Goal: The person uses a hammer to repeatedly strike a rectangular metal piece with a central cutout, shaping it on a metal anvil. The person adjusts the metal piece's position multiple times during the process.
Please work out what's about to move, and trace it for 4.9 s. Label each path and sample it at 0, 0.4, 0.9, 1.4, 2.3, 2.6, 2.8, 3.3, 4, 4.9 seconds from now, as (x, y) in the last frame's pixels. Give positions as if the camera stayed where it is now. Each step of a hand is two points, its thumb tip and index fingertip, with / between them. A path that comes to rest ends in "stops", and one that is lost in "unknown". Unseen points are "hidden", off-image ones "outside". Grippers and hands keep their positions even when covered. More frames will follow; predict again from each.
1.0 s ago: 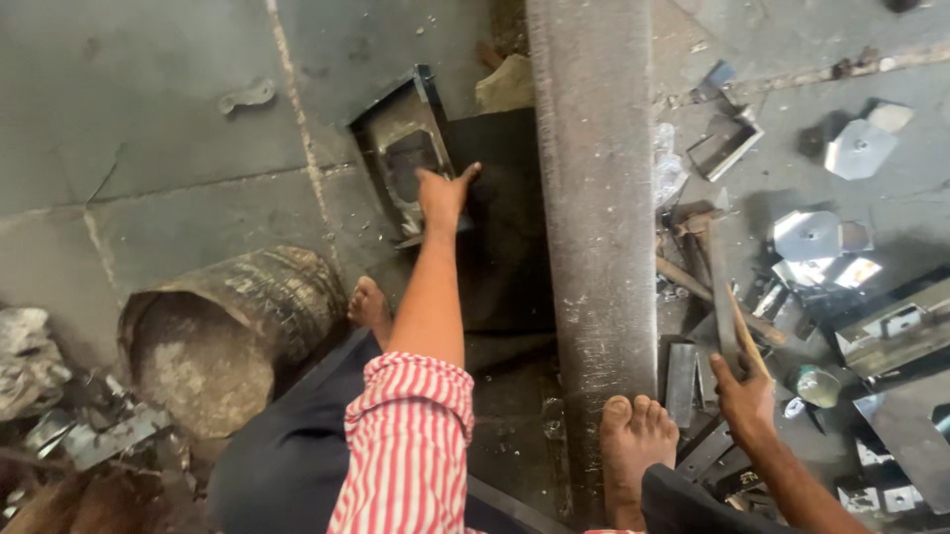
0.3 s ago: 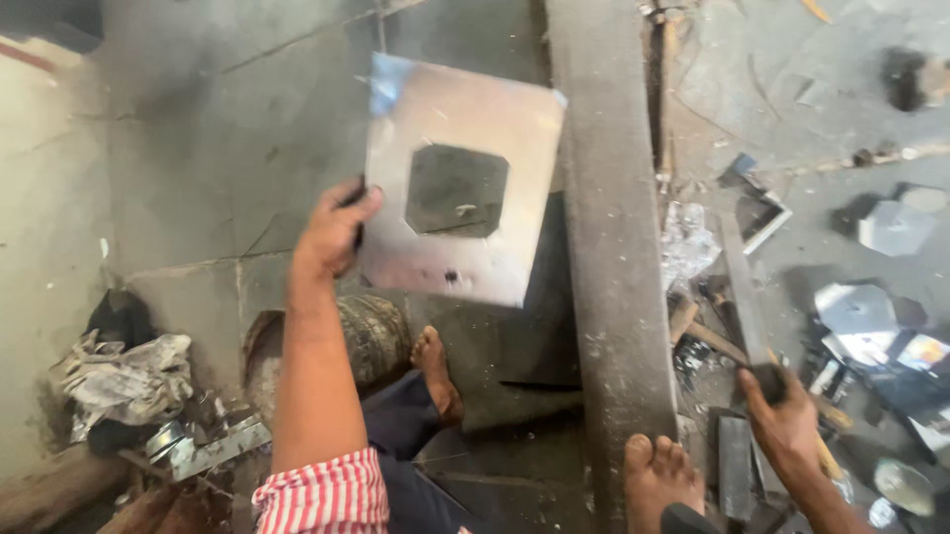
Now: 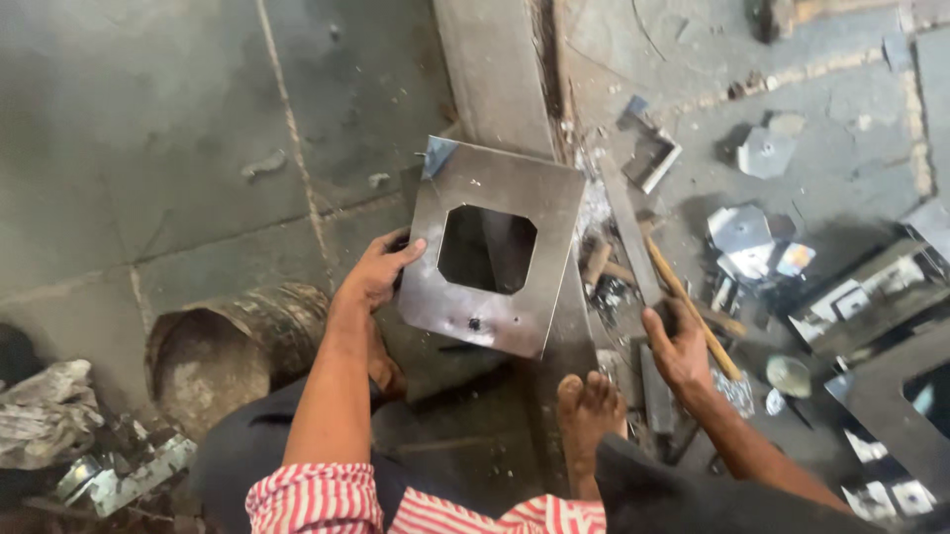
rectangular metal plate with central cutout: (490, 246) (514, 285) (510, 300) (519, 303) (517, 299) (513, 307) (519, 300) (520, 302) (518, 290) (519, 291)
flat metal file: (632, 245) (628, 245) (609, 252) (604, 209) (601, 213) (599, 228) (601, 291) (699, 272) (625, 229) (604, 199)
left hand: (422, 238)/(425, 230) (459, 263)/(453, 263) (478, 201)/(454, 186) (496, 204)/(477, 194) (494, 201)/(481, 195) (496, 205)/(482, 198) (499, 200)/(485, 192) (501, 203)/(489, 197) (497, 196)/(489, 195) (497, 193)/(478, 187)
right hand: (647, 311)/(658, 303) (647, 320)/(657, 318) (647, 341)/(660, 303) (643, 303)/(651, 266) (643, 304)/(646, 269) (643, 313)/(644, 280) (633, 315)/(632, 283) (762, 284)/(760, 288) (664, 243)/(694, 283) (638, 259)/(642, 232)

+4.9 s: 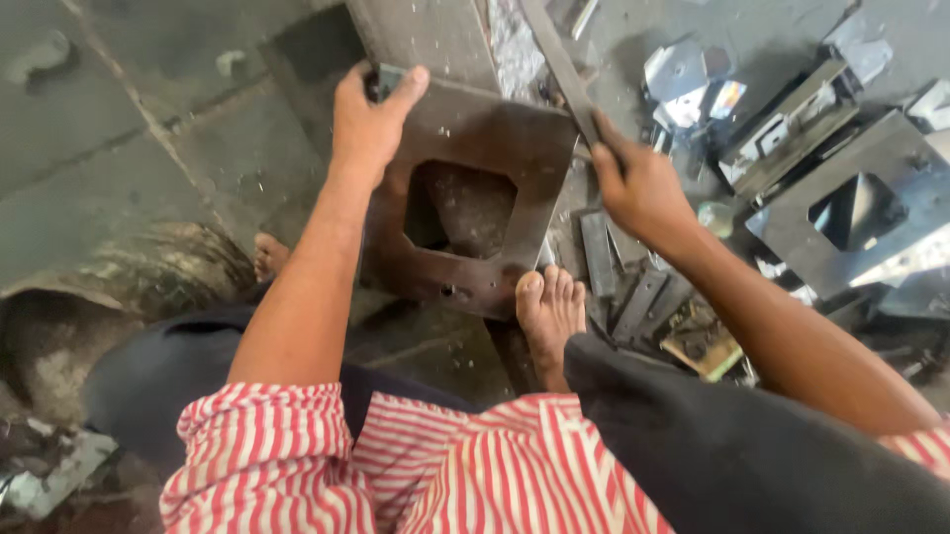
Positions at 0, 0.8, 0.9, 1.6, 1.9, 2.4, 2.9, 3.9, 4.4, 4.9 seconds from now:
rectangular metal plate with central cutout: (465, 203) (464, 199) (462, 204) (470, 178) (471, 203) (476, 224) (476, 219) (473, 213) (475, 216) (483, 213)
flat metal file: (566, 77) (615, 97) (626, 95) hidden hidden hidden hidden hidden hidden hidden
wooden-handled hammer: (612, 165) (612, 165) (612, 165) (612, 165) (633, 133) (616, 159) (527, 178) (501, 177) (491, 181) (668, 127)
left hand: (426, 74)/(398, 66) (421, 71)/(399, 70) (423, 69)/(395, 66) (419, 189)/(366, 118) (425, 188)/(434, 106) (494, 150)/(420, 85) (491, 142)/(420, 94) (488, 142)/(442, 117) (490, 146)/(439, 119) (453, 200)/(426, 104)
right hand: (607, 154)/(609, 119) (631, 131)/(612, 114) (625, 184)/(618, 182) (571, 254)/(589, 255) (621, 227)/(645, 202) (644, 193)/(652, 196) (641, 170)/(628, 123) (638, 165)/(622, 120) (635, 171)/(623, 128) (673, 170)/(682, 132)

